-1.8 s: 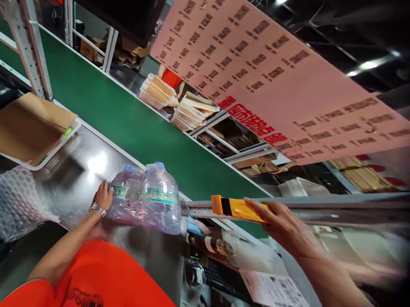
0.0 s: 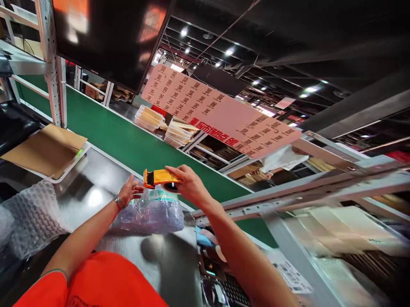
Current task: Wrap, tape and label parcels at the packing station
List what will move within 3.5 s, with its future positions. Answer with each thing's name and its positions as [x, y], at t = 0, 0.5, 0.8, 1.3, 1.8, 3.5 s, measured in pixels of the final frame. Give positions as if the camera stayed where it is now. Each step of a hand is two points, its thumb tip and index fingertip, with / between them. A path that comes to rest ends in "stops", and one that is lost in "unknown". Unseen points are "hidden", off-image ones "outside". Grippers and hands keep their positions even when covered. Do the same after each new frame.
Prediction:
yellow tape dispenser: [161, 178] [146, 172] [191, 178] [194, 194] [187, 213] [186, 208]
plastic-wrapped bundle of water bottles: [149, 211] [149, 211] [149, 211] [152, 205] [165, 204] [168, 204]
left hand: [132, 175]/[143, 183] [127, 173]/[130, 177] unknown
right hand: [176, 181]/[164, 168] [161, 174]/[148, 165] [208, 181]/[195, 172] [208, 201]/[198, 187] [194, 219]/[191, 208] [189, 203]/[189, 202]

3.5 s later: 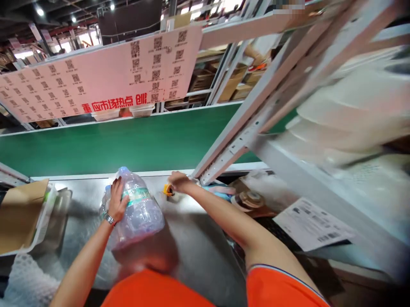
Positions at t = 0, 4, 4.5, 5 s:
yellow tape dispenser: [170, 189] [158, 299] [184, 268] [178, 271]
plastic-wrapped bundle of water bottles: [133, 209] [153, 243] stops
right hand: [169, 182]/[170, 181] outside [172, 287]/[190, 272] [170, 289]/[178, 265]

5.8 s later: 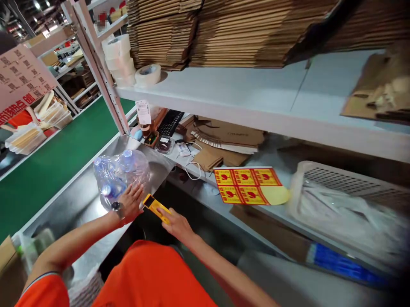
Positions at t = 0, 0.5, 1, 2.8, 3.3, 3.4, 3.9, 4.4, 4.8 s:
yellow tape dispenser: [157, 209] [189, 222] [196, 224] [101, 170] [131, 172] [132, 175] [179, 182] [171, 179] [160, 198]
plastic-wrapped bundle of water bottles: [122, 177] [122, 177] [124, 183] [130, 186] [130, 186] [130, 186] [127, 181] [125, 179] [112, 183]
left hand: [142, 209]/[145, 192] [150, 210]/[147, 196] [143, 183]/[144, 173] [84, 193]/[91, 194] unknown
right hand: [165, 223]/[158, 210] [186, 214]/[186, 214] [199, 226]/[193, 214] [104, 174]/[100, 167] [142, 172]/[130, 170] [142, 174]/[130, 172] [193, 184]/[181, 181] [183, 182]/[170, 179] [175, 197]/[164, 201]

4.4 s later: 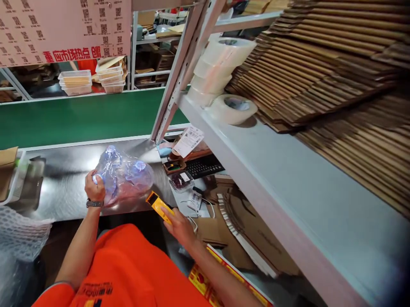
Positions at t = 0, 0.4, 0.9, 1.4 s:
yellow tape dispenser: [161, 208] [138, 214] [150, 186] [157, 173]
plastic-wrapped bundle of water bottles: [123, 177] [111, 170] [113, 169] [114, 168]
left hand: [96, 175]/[95, 170] [82, 150]/[84, 146] [82, 151]/[87, 149] [86, 150]/[87, 145]
right hand: [168, 220]/[161, 208] [151, 225]/[139, 219] [157, 190]/[150, 186] [160, 176]/[162, 166]

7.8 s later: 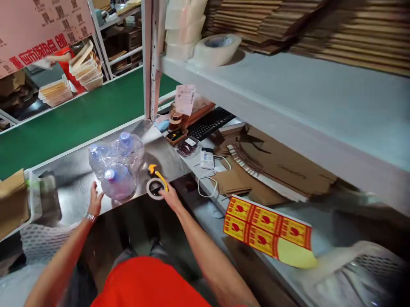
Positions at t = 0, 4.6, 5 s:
yellow tape dispenser: [157, 182] [125, 179] [116, 192]
plastic-wrapped bundle of water bottles: [117, 165] [92, 170] [92, 171]
left hand: [103, 186]/[95, 178] [64, 168]/[60, 172] [66, 176]/[60, 172]
right hand: [159, 192]/[156, 180] [126, 184]/[129, 172] [120, 203]/[122, 188]

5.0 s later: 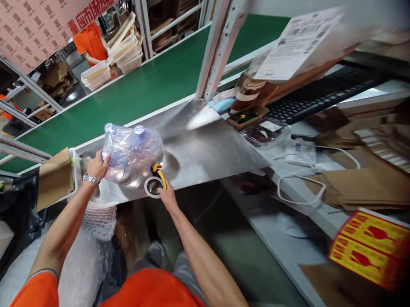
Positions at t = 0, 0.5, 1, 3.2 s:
yellow tape dispenser: [156, 181] [171, 184] [125, 207] [185, 166]
left hand: [108, 155]/[101, 152] [131, 170]/[120, 170] [133, 167]/[121, 168] [96, 148]/[87, 140]
right hand: [161, 193]/[163, 177] [175, 194]/[172, 181] [128, 214]/[125, 202] [186, 169]/[185, 164]

